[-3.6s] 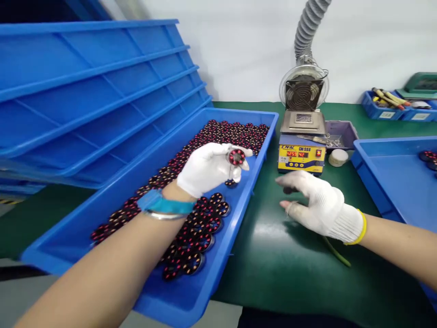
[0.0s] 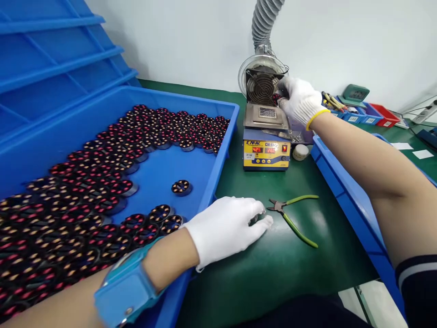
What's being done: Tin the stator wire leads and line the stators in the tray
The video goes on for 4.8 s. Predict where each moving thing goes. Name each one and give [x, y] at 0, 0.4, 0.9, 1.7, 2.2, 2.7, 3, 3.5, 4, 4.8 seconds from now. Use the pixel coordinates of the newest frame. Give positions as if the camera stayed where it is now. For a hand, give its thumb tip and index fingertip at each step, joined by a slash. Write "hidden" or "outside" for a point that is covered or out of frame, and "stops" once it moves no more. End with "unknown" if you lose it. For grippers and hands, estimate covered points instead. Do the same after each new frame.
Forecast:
round black stator with red windings: hidden [270, 97] [271, 87] [256, 169] [277, 97] [269, 101] [283, 95] [279, 103] [279, 103] [329, 118]
left hand: [270, 220]/[263, 220] [270, 224]/[263, 224] [272, 219]/[268, 213] [251, 174]/[247, 173] [258, 176]/[255, 177] [257, 180]/[256, 182] [259, 180]/[257, 184] stops

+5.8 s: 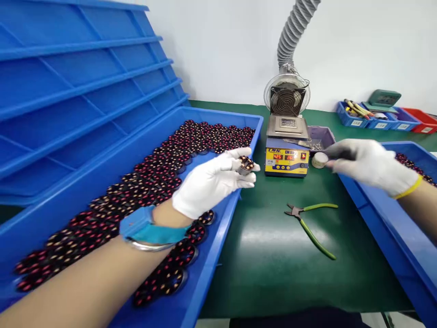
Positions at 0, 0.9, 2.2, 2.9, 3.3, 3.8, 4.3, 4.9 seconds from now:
round black stator with copper windings: [246, 165] [264, 186] [269, 185] [270, 179] [267, 178] [267, 181] [269, 183] [277, 186]
left hand: [242, 162]/[253, 152] [273, 198]/[270, 172] [276, 192]/[270, 178] [277, 183]/[267, 175] [281, 188]/[264, 182] [280, 192]/[262, 182] [280, 193]/[264, 182] [271, 197]/[274, 187]

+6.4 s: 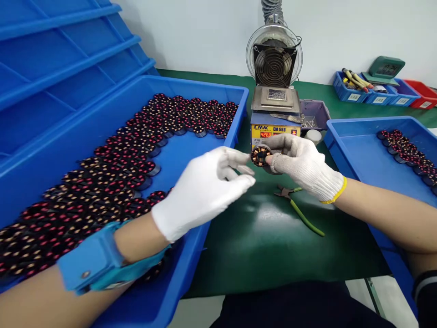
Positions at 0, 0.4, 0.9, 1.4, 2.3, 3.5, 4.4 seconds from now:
round black stator with copper windings: [260, 156] [259, 156] [260, 155] [260, 156] [278, 81] [249, 142] [280, 79]
left hand: [254, 177]/[247, 166] [269, 181]/[255, 182] [250, 160]/[243, 172] [252, 163]/[242, 182] [270, 212]/[261, 214] [252, 156]/[244, 152] [261, 159]/[257, 158]
right hand: [264, 161]/[262, 147] [261, 163]/[260, 150] [260, 165]/[262, 150] [264, 163]/[262, 150] [280, 87]/[281, 76] [247, 154]/[243, 132] [278, 77]/[278, 70]

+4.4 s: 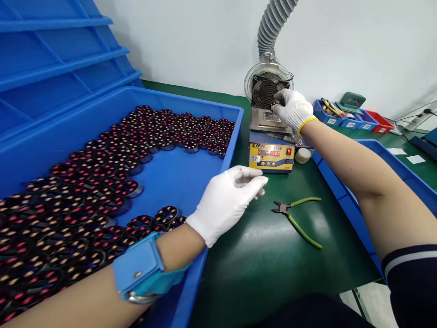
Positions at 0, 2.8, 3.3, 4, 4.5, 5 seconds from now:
round black stator with copper windings: [277, 107] [388, 176] hidden hidden hidden hidden
round black stator with copper windings: hidden hidden hidden [247, 178] [262, 190] [268, 186]
right hand: [275, 105]/[275, 99] [376, 170]/[389, 171] [345, 165]/[351, 159] [260, 205]/[249, 154] [285, 181]/[268, 156] [275, 189]/[261, 162]

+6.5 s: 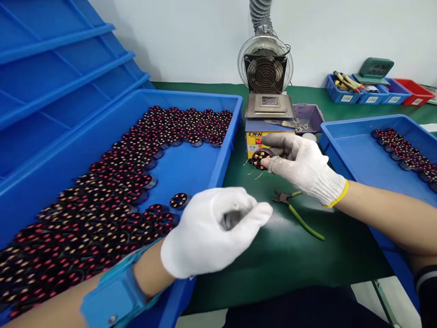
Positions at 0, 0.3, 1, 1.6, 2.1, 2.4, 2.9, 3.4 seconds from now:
round black stator with copper windings: [261, 159] [260, 165] [280, 70] [273, 81] [259, 115] [243, 153] [275, 93] [280, 91]
left hand: [266, 203]/[252, 216] [253, 168]/[250, 189] [280, 211]/[274, 217] [278, 213]/[274, 218] [249, 161]/[241, 152] [245, 162]/[239, 155] [250, 161]/[248, 159] [252, 163]/[252, 165]
right hand: [260, 162]/[261, 143] [257, 168]/[257, 147] [277, 81]/[278, 73] [273, 88]/[273, 79] unknown

